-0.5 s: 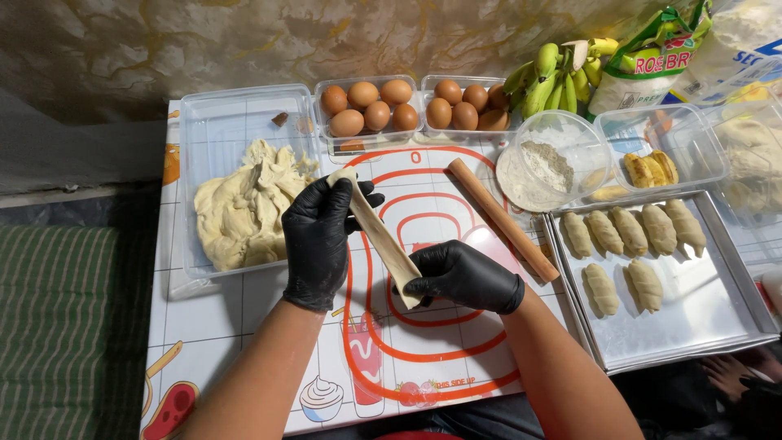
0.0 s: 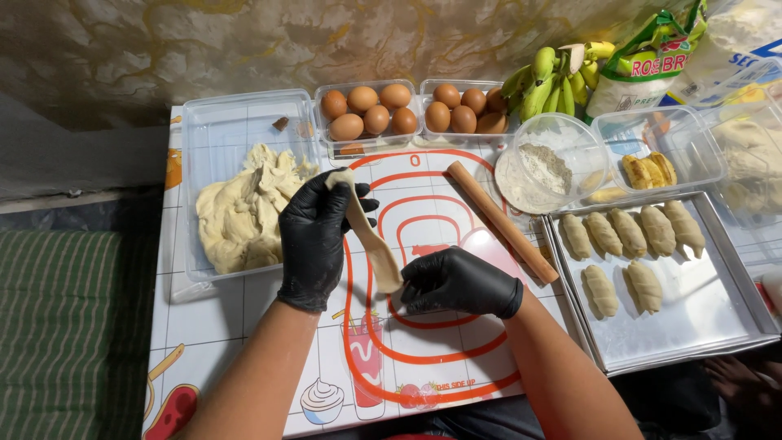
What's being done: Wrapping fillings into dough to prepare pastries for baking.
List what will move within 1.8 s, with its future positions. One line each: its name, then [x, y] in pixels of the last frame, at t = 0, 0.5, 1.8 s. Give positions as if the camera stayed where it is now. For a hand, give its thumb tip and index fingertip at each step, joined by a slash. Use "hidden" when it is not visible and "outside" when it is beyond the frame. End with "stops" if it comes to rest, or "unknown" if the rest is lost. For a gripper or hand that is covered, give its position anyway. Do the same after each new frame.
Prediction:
flattened strip of dough: [373, 244] [426, 249] [421, 282]
left hand: [346, 182]/[348, 173] [427, 251]/[415, 198] [427, 258]/[436, 257]
right hand: [408, 308]/[400, 291] [425, 246]/[415, 234] [629, 172]/[605, 175]

